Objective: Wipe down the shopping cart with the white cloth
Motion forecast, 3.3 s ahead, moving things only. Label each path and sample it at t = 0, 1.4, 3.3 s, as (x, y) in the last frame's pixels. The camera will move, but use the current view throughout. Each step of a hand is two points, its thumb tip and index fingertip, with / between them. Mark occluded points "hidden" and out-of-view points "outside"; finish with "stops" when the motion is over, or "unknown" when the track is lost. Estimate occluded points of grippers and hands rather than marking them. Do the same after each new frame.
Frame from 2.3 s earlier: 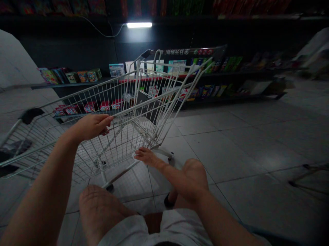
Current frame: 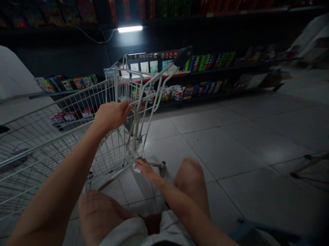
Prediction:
white cloth: (137, 167) hidden (130, 128)
left hand: (130, 107)/(124, 110) (123, 127)/(113, 129) (100, 132)/(93, 131)

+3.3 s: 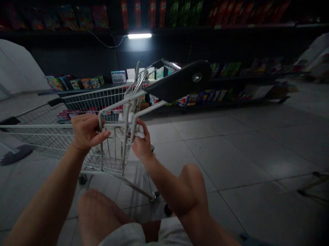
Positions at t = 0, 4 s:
metal shopping cart: (105, 126) (124, 113)
white cloth: (137, 131) (160, 73)
left hand: (110, 132)/(102, 132) (128, 96)/(114, 94)
right hand: (131, 136)/(130, 126) (162, 74)/(159, 70)

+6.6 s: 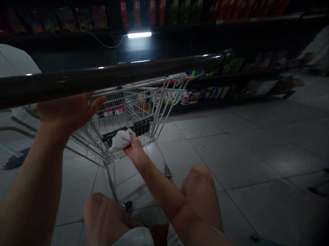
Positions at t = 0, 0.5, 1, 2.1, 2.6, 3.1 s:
metal shopping cart: (121, 120) (115, 122) (109, 126) (121, 125) (113, 126) (110, 129)
white cloth: hidden (154, 122) (163, 122) (183, 71) (175, 101) (154, 147)

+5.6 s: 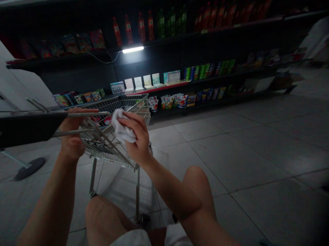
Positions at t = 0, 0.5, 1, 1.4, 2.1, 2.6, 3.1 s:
white cloth: (122, 126) (92, 127) (91, 134) (106, 127) (110, 142) (132, 151) (108, 170)
right hand: (125, 131)/(118, 124) (83, 135)/(74, 129) (93, 147)/(86, 139) (113, 126)/(104, 120) (109, 145)/(104, 138) (130, 148)/(130, 146) (108, 163)/(107, 159)

